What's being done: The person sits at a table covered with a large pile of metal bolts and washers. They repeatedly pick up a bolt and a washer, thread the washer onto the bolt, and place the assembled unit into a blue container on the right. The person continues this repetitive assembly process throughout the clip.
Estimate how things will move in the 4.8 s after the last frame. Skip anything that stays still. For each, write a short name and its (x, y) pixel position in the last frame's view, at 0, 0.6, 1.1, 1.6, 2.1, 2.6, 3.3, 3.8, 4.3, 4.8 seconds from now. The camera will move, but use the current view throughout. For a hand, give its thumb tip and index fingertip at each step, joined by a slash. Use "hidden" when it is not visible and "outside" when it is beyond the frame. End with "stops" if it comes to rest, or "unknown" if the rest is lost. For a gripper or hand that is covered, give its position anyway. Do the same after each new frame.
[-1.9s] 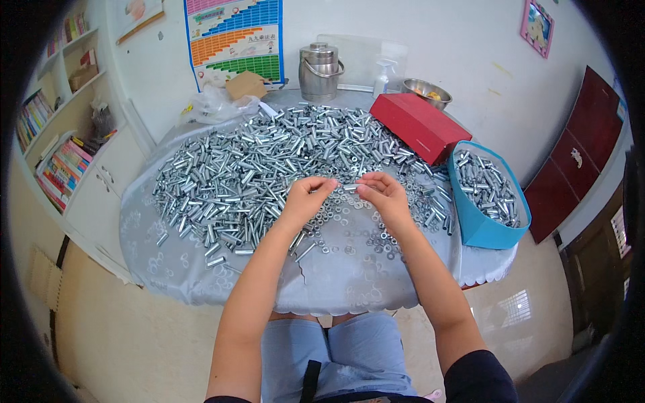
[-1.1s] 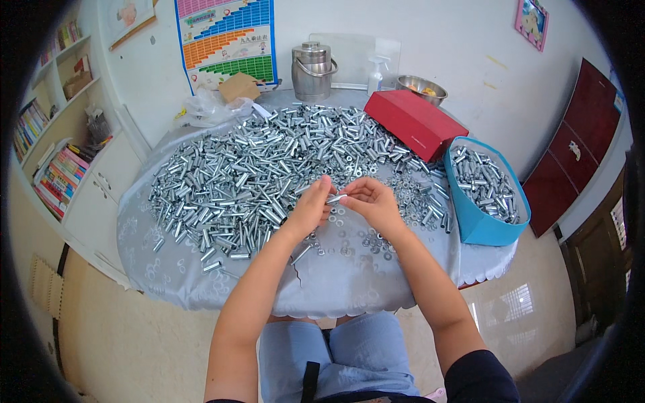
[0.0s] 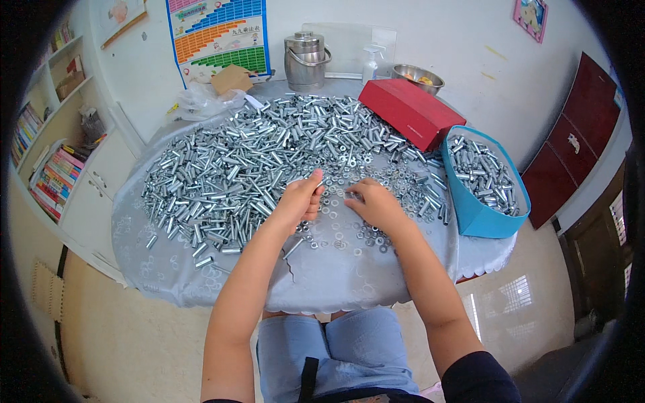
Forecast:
steel bolt: (321, 188) (326, 193) (330, 191) (334, 188) (335, 189) (335, 190) (335, 187) (336, 189) (332, 193) (330, 192)
flat steel washer: hidden (352, 191) (348, 180) (339, 182) (340, 184) (340, 185) (338, 185) (338, 185) (336, 190) (334, 190)
left hand: (319, 169)/(315, 194) (327, 176)/(320, 199) (333, 181)/(324, 203) (332, 179)/(326, 202) (334, 180)/(326, 202) (334, 180)/(327, 203) (333, 175)/(336, 197) (334, 180)/(334, 197) (335, 182)/(326, 196) (331, 183)/(328, 193)
right hand: (350, 202)/(351, 193) (353, 199)/(353, 189) (353, 187)/(351, 179) (344, 187)/(342, 176) (344, 189)/(345, 170) (345, 189)/(344, 173) (343, 190)/(342, 176) (343, 188)/(342, 174) (337, 198)/(334, 178) (336, 197)/(333, 179)

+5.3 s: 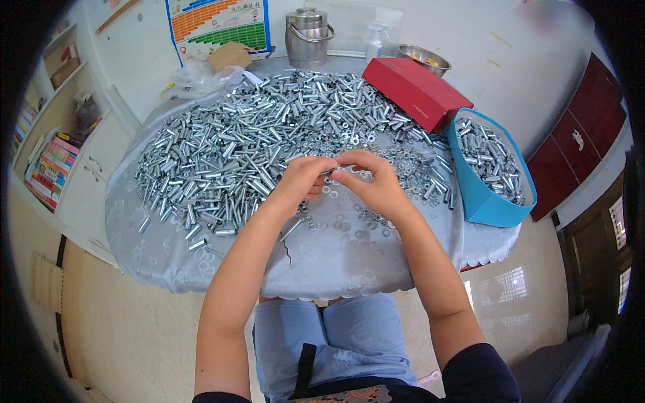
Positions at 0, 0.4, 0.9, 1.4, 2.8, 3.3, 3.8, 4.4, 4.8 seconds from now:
left hand: (330, 161)/(327, 172) (338, 159)/(328, 175) (339, 157)/(329, 175) (329, 151)/(328, 168) (322, 150)/(317, 162) (328, 149)/(323, 162) (320, 145)/(320, 162) (326, 152)/(328, 168) (328, 153)/(330, 169)
right hand: (338, 176)/(337, 163) (341, 175)/(338, 165) (339, 177)/(337, 164) (353, 169)/(347, 151) outside (223, 388)/(209, 387) (385, 146)/(381, 138) (377, 162)/(376, 153) (372, 164)/(369, 155)

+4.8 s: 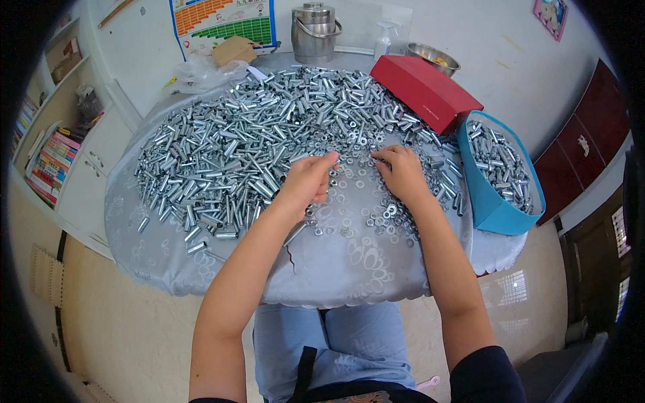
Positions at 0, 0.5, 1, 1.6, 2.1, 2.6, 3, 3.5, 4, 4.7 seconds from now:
small spring washer: hidden (371, 157) (355, 162) (350, 168) (350, 171) (351, 174) (351, 178) hidden hidden hidden
left hand: (335, 154)/(337, 170) (338, 156)/(337, 172) (343, 160)/(341, 177) (344, 164)/(338, 177) (347, 164)/(340, 181) (347, 166)/(343, 181) (348, 167)/(343, 180) (346, 170)/(352, 181) (341, 163)/(342, 176) (337, 161)/(338, 176)
right hand: (380, 165)/(377, 157) (375, 164)/(375, 158) (359, 166)/(357, 161) (357, 167)/(351, 164) (353, 171)/(348, 170) (358, 169)/(349, 169) (357, 170)/(348, 172) (366, 164)/(357, 165) (378, 166)/(375, 158) (365, 173)/(367, 163)

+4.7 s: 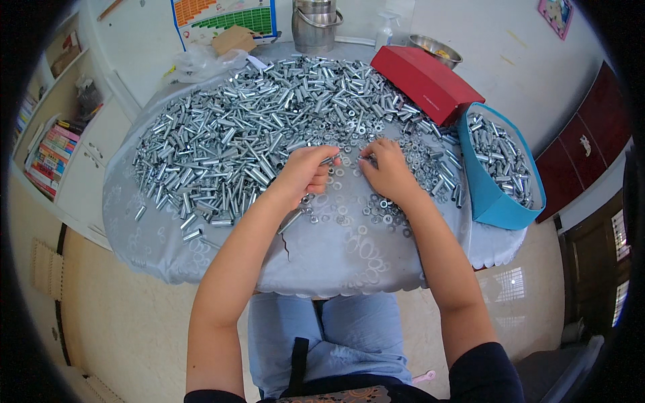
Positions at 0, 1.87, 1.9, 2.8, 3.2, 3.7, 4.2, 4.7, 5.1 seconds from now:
steel bolt: (332, 158) (340, 167) (341, 168) (340, 170) (341, 170) (339, 170) (344, 168) (454, 104) hidden
steel sleeve tube: hidden (333, 166) (334, 167) (336, 169) (337, 170) (335, 170) (398, 131) (452, 99) hidden
steel hex nut: (362, 158) (344, 168) (345, 168) (344, 169) (345, 170) hidden hidden hidden hidden
left hand: (334, 149)/(335, 164) (333, 138)/(334, 157) (333, 138)/(335, 157) (340, 143)/(340, 161) (339, 145)/(339, 163) (337, 143)/(339, 161) (338, 150)/(338, 158) (318, 133)/(325, 142) (319, 133)/(321, 144)
right hand: (363, 162)/(365, 153) (340, 169)/(356, 195) (339, 169)/(357, 196) (344, 162)/(348, 187) (341, 172)/(349, 194) (344, 162)/(348, 195) (352, 158)/(361, 198) (467, 114)/(461, 125) (450, 119)/(442, 118)

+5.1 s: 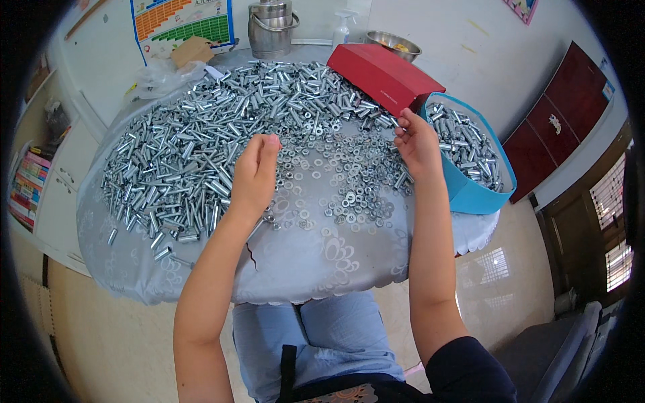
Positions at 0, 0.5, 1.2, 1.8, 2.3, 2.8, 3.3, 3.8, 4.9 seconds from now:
steel sleeve tube: hidden hidden (379, 141) (371, 142) (366, 146) (352, 149) (320, 155) (317, 158) (311, 162)
steel bolt: hidden hidden hidden hidden hidden (238, 158) (289, 153) (303, 160) (292, 169)
left hand: (274, 139)/(278, 149) (242, 136)/(237, 142) (228, 159)/(226, 150) (203, 135)/(197, 122) (227, 169)/(231, 159) (233, 160)/(232, 154) (285, 152)/(287, 157) (295, 157)/(299, 165) (288, 141)/(294, 164)
right hand: (409, 111)/(401, 111) (402, 155)/(395, 142) (383, 146)/(381, 136) (375, 148)/(373, 138) (368, 150)/(366, 141) (354, 153)/(351, 143) (324, 162)/(320, 150) (320, 166)/(316, 154) (310, 168)/(310, 149)

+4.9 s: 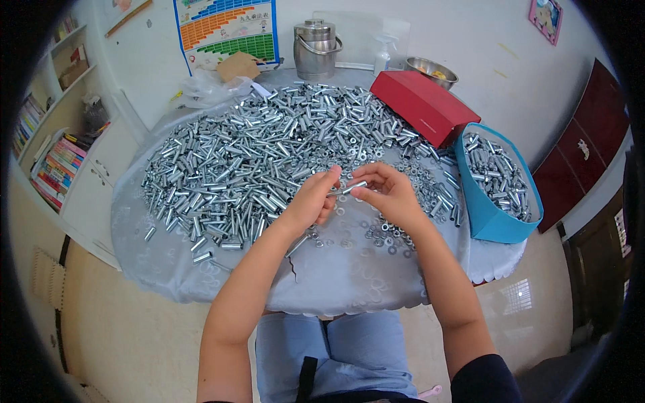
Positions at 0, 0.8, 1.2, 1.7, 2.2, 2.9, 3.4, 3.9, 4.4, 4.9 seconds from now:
steel bolt: (337, 191) (327, 185) (322, 182) hidden hidden hidden (341, 194) (340, 194) (344, 192) hidden
flat steel washer: hidden hidden hidden (360, 251) (363, 244) (352, 233) (355, 191) (350, 190) hidden hidden
left hand: (335, 165)/(338, 187) (353, 177)/(352, 192) (338, 170)/(337, 174) (326, 164)/(332, 172) (326, 163)/(328, 168) (331, 167)/(333, 171) (340, 186)/(344, 191) (343, 184)/(344, 191) (348, 179)/(345, 191) (324, 161)/(327, 172)
right hand: (354, 192)/(355, 174) (344, 202)/(341, 188) (355, 202)/(362, 173) (372, 257)/(365, 241) (370, 247)/(368, 238) (358, 237)/(358, 229) (358, 195)/(361, 188) (356, 192)/(358, 186) (352, 193)/(352, 181) (350, 244)/(346, 236)

